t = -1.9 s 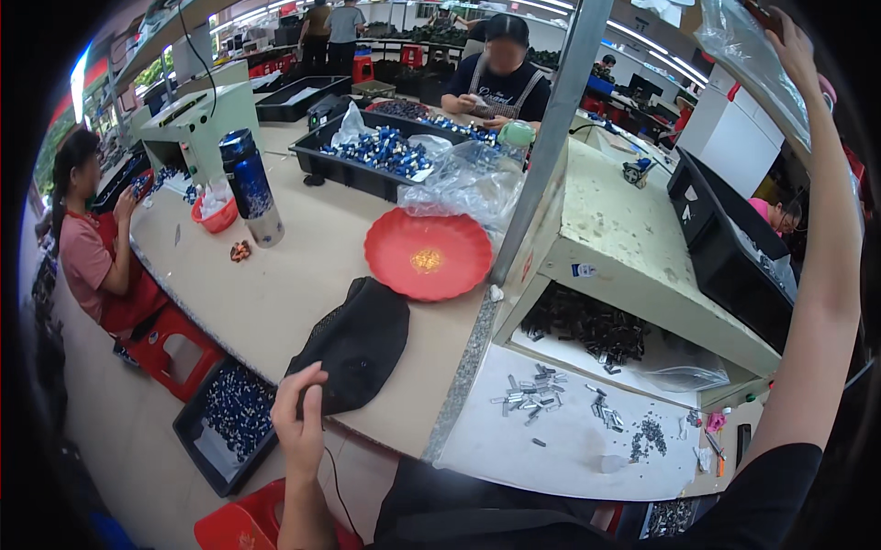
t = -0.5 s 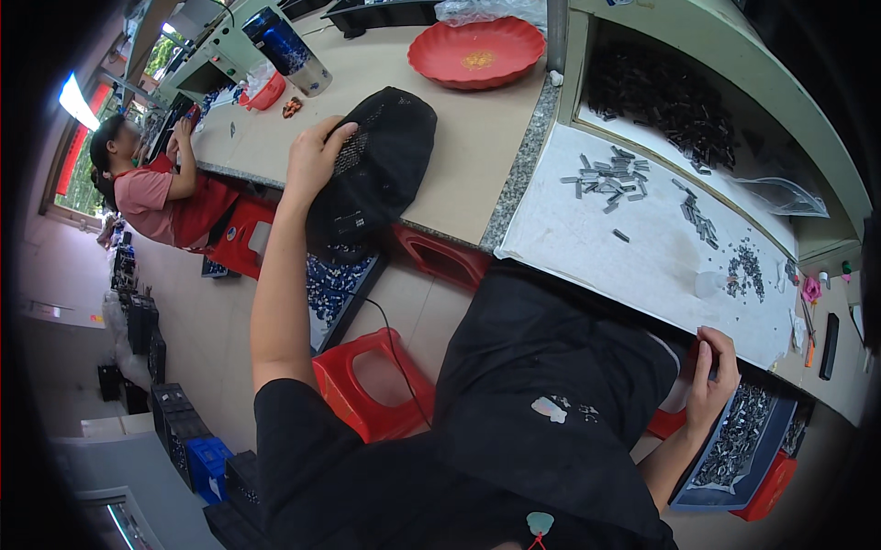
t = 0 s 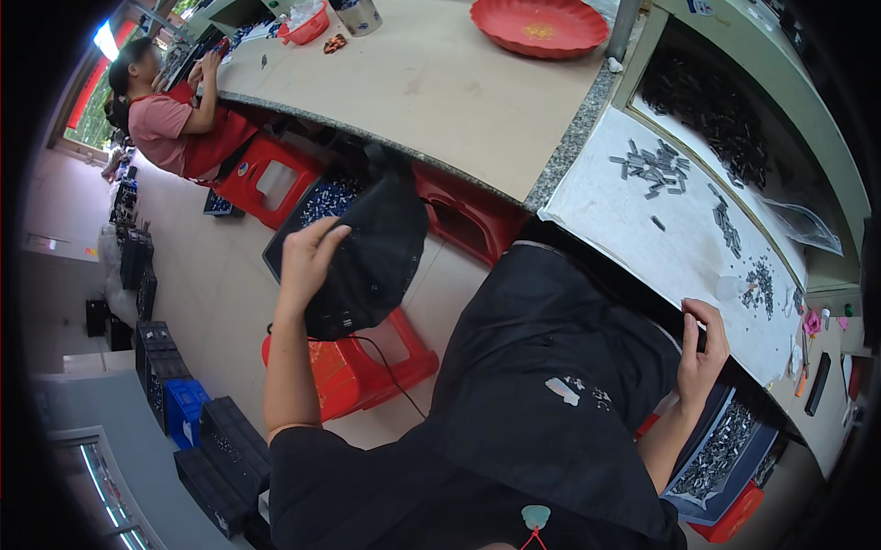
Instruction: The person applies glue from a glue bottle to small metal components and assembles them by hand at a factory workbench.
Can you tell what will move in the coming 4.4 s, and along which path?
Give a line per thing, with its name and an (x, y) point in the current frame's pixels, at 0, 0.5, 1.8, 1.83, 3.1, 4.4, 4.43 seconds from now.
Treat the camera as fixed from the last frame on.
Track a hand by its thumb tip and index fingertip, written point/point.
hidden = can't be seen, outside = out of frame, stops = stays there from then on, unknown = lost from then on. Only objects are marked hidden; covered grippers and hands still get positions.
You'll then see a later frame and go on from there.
black cap: (366, 254) (441, 218) hidden hidden hidden hidden hidden
white glue bottle with needle tip: (728, 287) (728, 287) (728, 287) (728, 287) (710, 305) (713, 336) (713, 338)
small rectangular metal tube: hidden hidden hidden hidden (674, 294) (638, 299) (638, 300)
left hand: (344, 227)/(342, 221) (431, 174)/(429, 172) (460, 199)/(458, 193) (470, 212)/(469, 201) (663, 291)/(672, 282) (632, 307)/(644, 290) (633, 307)/(644, 291)
right hand: (693, 317)/(691, 307) (692, 326)/(690, 316) (720, 346)/(725, 333) (725, 349)/(732, 335) (689, 301)/(704, 286) (705, 353)/(724, 338) (701, 356)/(723, 340)

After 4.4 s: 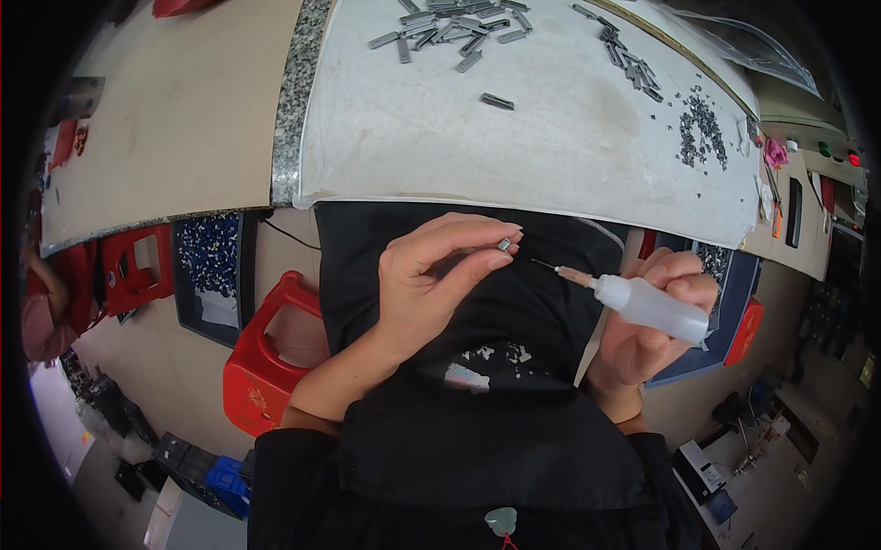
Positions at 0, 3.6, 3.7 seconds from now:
white glue bottle with needle tip: (651, 308) (614, 341) (625, 338)
right hand: (633, 345)/(673, 284) (564, 368)/(637, 328) (576, 366)/(650, 324)

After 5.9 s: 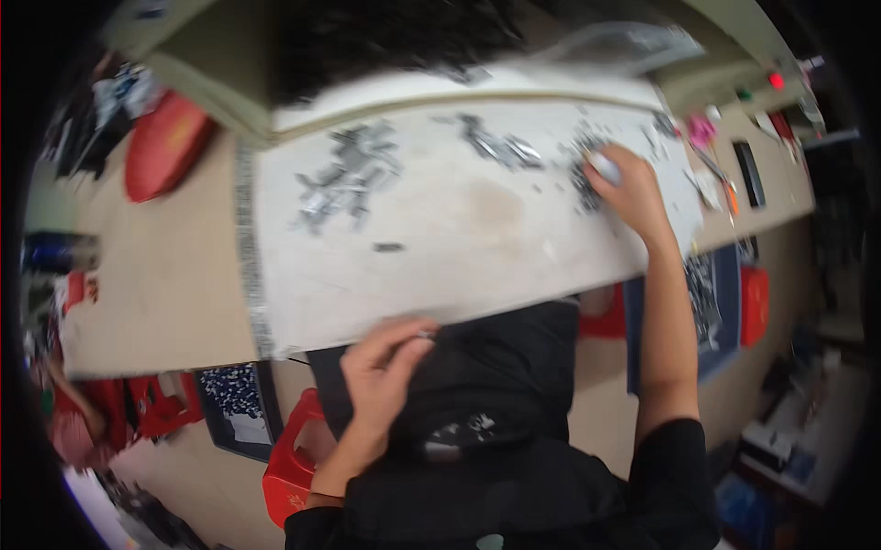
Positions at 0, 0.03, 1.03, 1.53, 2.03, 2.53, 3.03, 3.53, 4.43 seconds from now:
white glue bottle with needle tip: (604, 168) (611, 172) (480, 319) (482, 321) (481, 323) (479, 326) (491, 320) (482, 331) (476, 322)
tiny metal insert: hidden hidden (432, 322) (435, 325) (433, 324) (433, 330) (432, 335) (432, 340) (428, 324)
right hand: (581, 158)/(588, 145) (589, 167)/(595, 155) (441, 327)/(442, 316) (443, 328)/(444, 316) (441, 329)/(443, 319) (453, 337)/(446, 320) (447, 331)/(446, 320) (437, 339)/(438, 329) (435, 325)/(437, 319)

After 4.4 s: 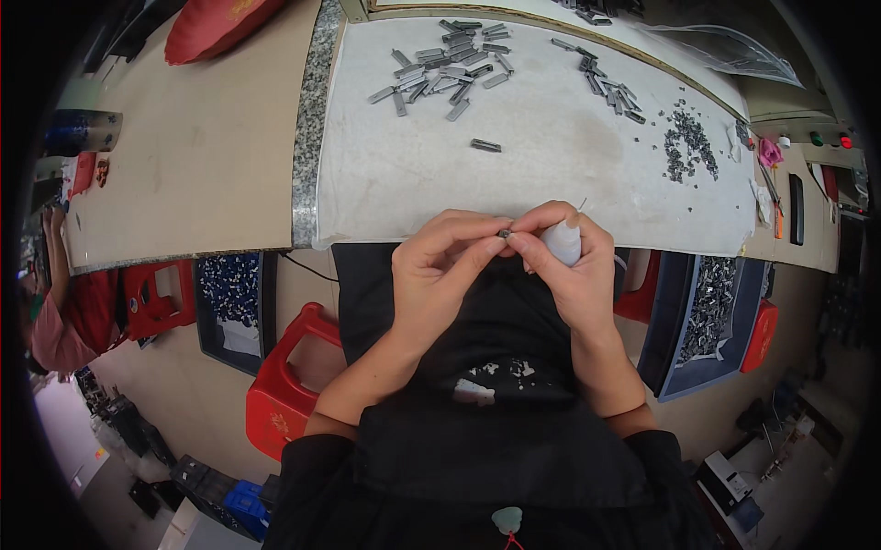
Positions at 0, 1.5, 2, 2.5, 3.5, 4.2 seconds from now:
white glue bottle with needle tip: (562, 242) (648, 251) (671, 252) (682, 233) (720, 199) (753, 171)
small rectangular metal tube: (504, 234) (424, 127) (416, 128) stops
small bunch of metal tubes: (607, 85) (607, 85) (611, 100) (607, 90) (577, 132) (557, 114)
left hand: (496, 243)/(503, 221) (445, 128)/(442, 107) (628, 120)/(619, 71) (569, 97)/(572, 39) (592, 140)/(590, 124) (696, 149)/(690, 104)
right hand: (515, 236)/(517, 230) (614, 235)/(619, 229) (640, 236)/(646, 230) (652, 213)/(656, 207) (695, 182)/(702, 170) (739, 158)/(742, 151)

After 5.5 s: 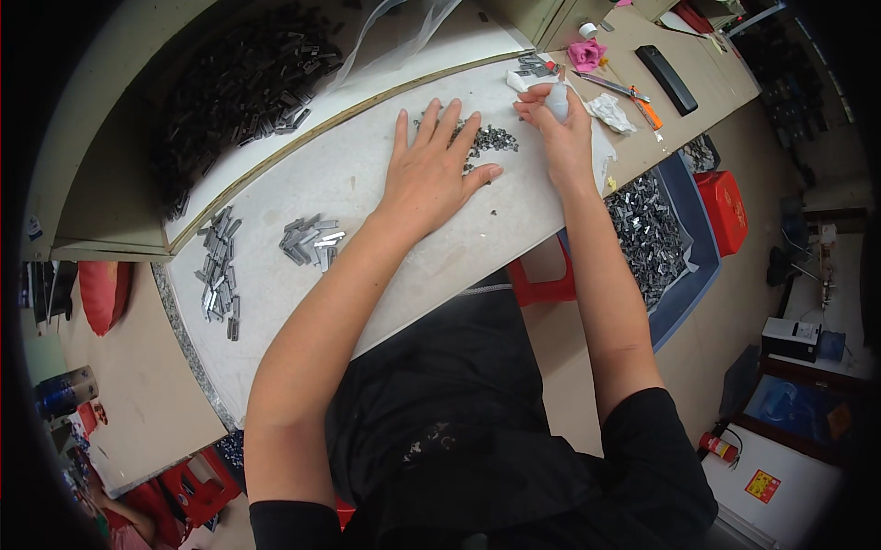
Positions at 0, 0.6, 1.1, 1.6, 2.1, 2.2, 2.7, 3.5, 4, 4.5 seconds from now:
white glue bottle with needle tip: (557, 100) (572, 119) (576, 117) (526, 112) (620, 122) (600, 132) (552, 110) (528, 152) (463, 196) (503, 95)
pile of tiny metal inserts: (472, 142) (464, 140) (461, 141) (457, 143) (453, 145) (451, 144) (450, 142) (429, 129) (434, 129) (417, 136)
left hand: (496, 173)/(475, 118) (519, 188)/(503, 131) (521, 189)/(512, 138) unknown
right hand: (532, 105)/(531, 92) (544, 114)/(543, 101) (549, 111)/(550, 100) (514, 122)/(520, 109) (586, 119)/(590, 113) (574, 125)/(577, 118) (526, 115)/(523, 102) (498, 161)/(495, 146) (432, 204)/(429, 190) (470, 107)/(463, 91)

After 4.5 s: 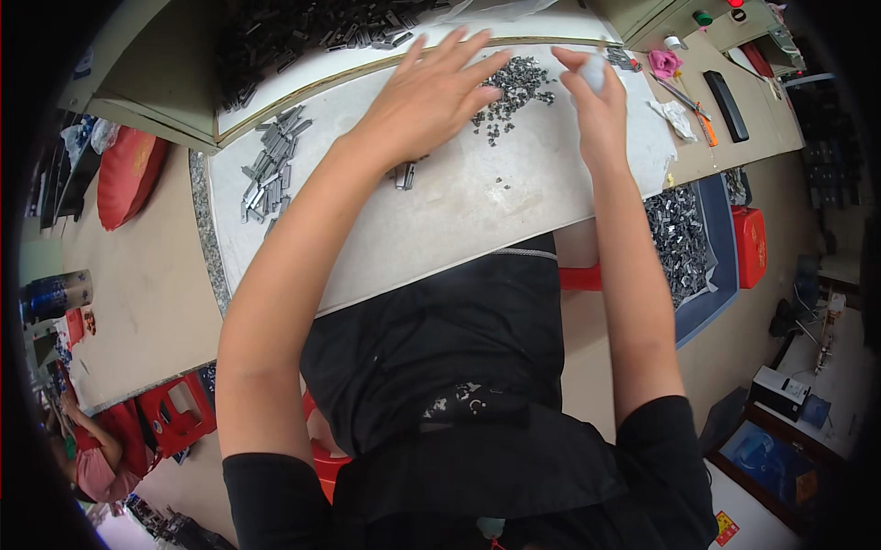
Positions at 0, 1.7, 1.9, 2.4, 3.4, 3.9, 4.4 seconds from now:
white glue bottle with needle tip: (593, 73) (438, 292) (423, 312) (402, 327) (498, 269) (434, 305) (504, 296)
small rectangular metal tube: hidden hidden (388, 334) (378, 348) (435, 252) (390, 322) (383, 302)
left hand: (490, 98)/(503, 58) (391, 329)/(382, 319) (384, 346)/(369, 334) (382, 361)/(373, 338) (420, 260)/(415, 250) (402, 331)/(389, 303) (389, 317)/(381, 291)
right hand: (562, 74)/(557, 59) (414, 305)/(421, 289) (400, 328)/(403, 313) (386, 348)/(391, 334) (458, 272)/(466, 248) (418, 322)/(414, 297) (492, 317)/(513, 263)

